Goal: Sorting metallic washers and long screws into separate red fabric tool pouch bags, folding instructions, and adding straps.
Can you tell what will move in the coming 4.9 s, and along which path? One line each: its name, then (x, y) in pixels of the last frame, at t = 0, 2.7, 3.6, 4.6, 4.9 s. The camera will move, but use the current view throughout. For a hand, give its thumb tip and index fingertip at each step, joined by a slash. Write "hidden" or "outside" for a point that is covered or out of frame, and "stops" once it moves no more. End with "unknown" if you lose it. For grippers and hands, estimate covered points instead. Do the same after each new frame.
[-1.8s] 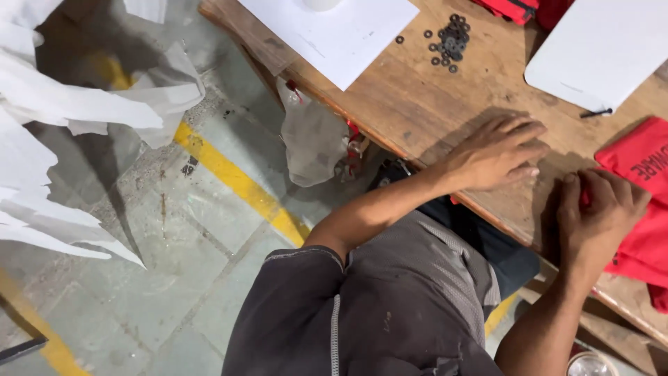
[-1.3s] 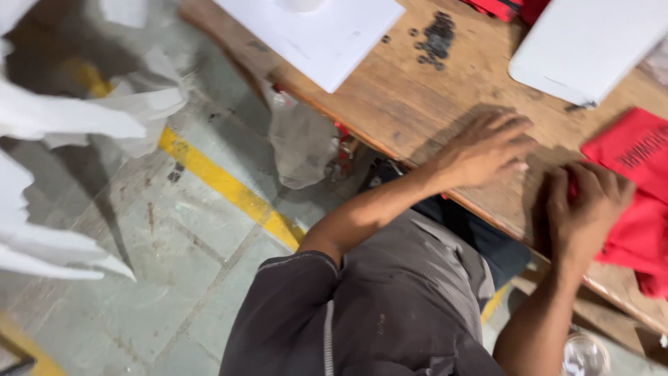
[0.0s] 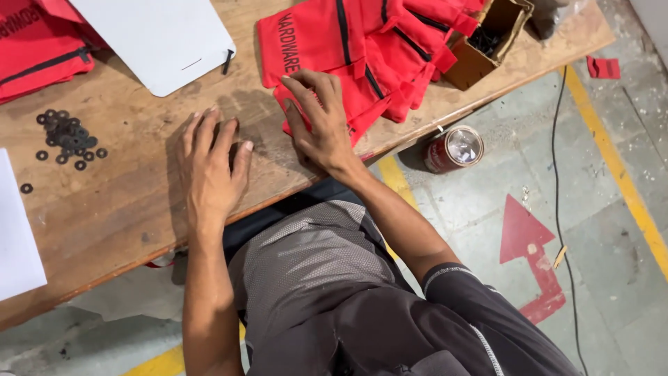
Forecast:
knife with pale wrapped handle: hidden hidden (149, 127) (134, 139) (134, 139)
red ribbon strap: hidden hidden (83, 250) (73, 270) (70, 277)
long black screw: (228, 62) (228, 62) (228, 62) (167, 24) hidden
left hand: (249, 143)/(234, 121) (202, 243)/(204, 235) (85, 242)/(62, 251) (53, 259)/(45, 266) (102, 266)/(94, 263)
right hand: (289, 104)/(286, 78) outside (195, 127)/(165, 103) (169, 48)/(133, 31) outside/(126, 2)

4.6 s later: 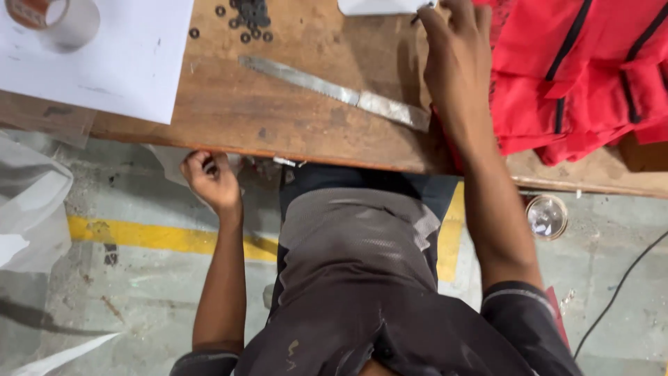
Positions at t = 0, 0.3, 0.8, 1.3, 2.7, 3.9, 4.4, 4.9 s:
knife with pale wrapped handle: (339, 93) (339, 93) (339, 93) (339, 93) (347, 101) (196, 82) stops
red ribbon strap: (223, 168) (220, 172) (297, 194) (398, 185) (398, 189) (350, 215) (385, 218) (386, 215)
red HARDWARE zipper pouch: (538, 37) (538, 37) (538, 37) (538, 37) (538, 37) (538, 37) (490, 78) (459, 85)
left hand: (218, 152)/(211, 154) (249, 178)/(244, 171) (325, 201)/(348, 203) (329, 151)/(349, 149) (409, 129)/(431, 109) (321, 134)/(324, 107) (448, 135)/(461, 120) (438, 130)/(436, 109)
right hand: (438, 46)/(427, 21) outside (384, 98)/(380, 57) (491, 242)/(483, 214) (504, 187)/(493, 179) (442, 194)/(437, 184) (487, 188)/(470, 184) (497, 147)/(487, 157)

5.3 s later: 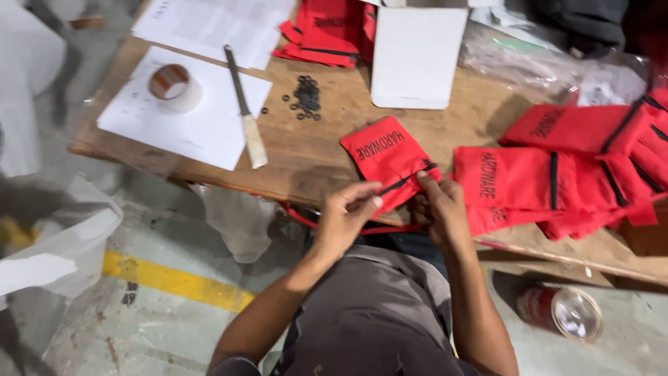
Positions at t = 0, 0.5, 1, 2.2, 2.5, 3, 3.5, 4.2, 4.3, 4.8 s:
red ribbon strap: (371, 230) (313, 242) (314, 233) (315, 233) (313, 233) (306, 231) (293, 233) (300, 242) (294, 250) (314, 221)
red HARDWARE zipper pouch: (388, 159) (374, 166) (378, 179) (376, 180) (377, 178) (372, 176) (368, 169) (372, 167) (370, 168) (374, 160)
left hand: (379, 201)/(380, 188) (388, 227)/(393, 216) (388, 238)/(392, 223) (385, 229)/(377, 225) (387, 234)/(377, 227) (379, 228)/(377, 219) (364, 221)/(363, 219) (387, 238)/(386, 220) (381, 230)/(390, 220) (373, 229)/(384, 234)
right hand: (427, 174)/(430, 190) (434, 230)/(424, 234) (419, 252)/(416, 244) (410, 244)/(409, 246) (406, 242)/(406, 244) (393, 235)/(411, 227) (371, 235)/(373, 219) (381, 213)/(379, 214) (381, 214)/(378, 215) (398, 201)/(398, 192)

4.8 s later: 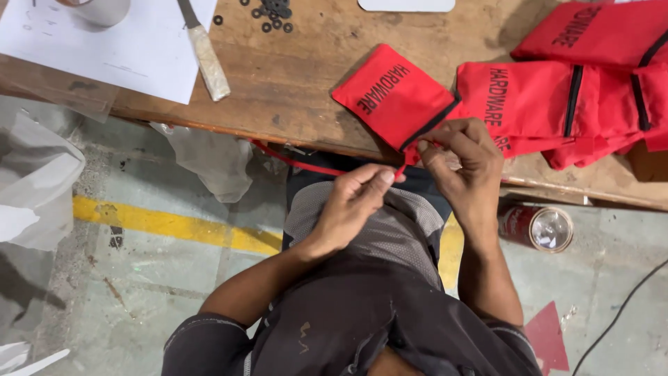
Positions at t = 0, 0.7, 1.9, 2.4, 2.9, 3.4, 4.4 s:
red ribbon strap: (324, 170) (434, 148) (360, 105) (405, 132) (415, 128) (257, 183) (354, 101)
red HARDWARE zipper pouch: (397, 97) (379, 208) (425, 164) (395, 156) (401, 160) (391, 171) (415, 163)
left hand: (391, 179)/(401, 184) (410, 144)/(421, 153) (415, 140)/(443, 112) (410, 128)/(414, 127) (408, 125)/(418, 124) (403, 142)/(414, 141) (407, 134)/(428, 121)
right hand: (422, 148)/(423, 137) (475, 151)/(467, 147) (436, 106)/(427, 106) (396, 138)/(403, 119) (432, 126)/(440, 116) (424, 145)/(417, 129) (417, 116)/(412, 118)

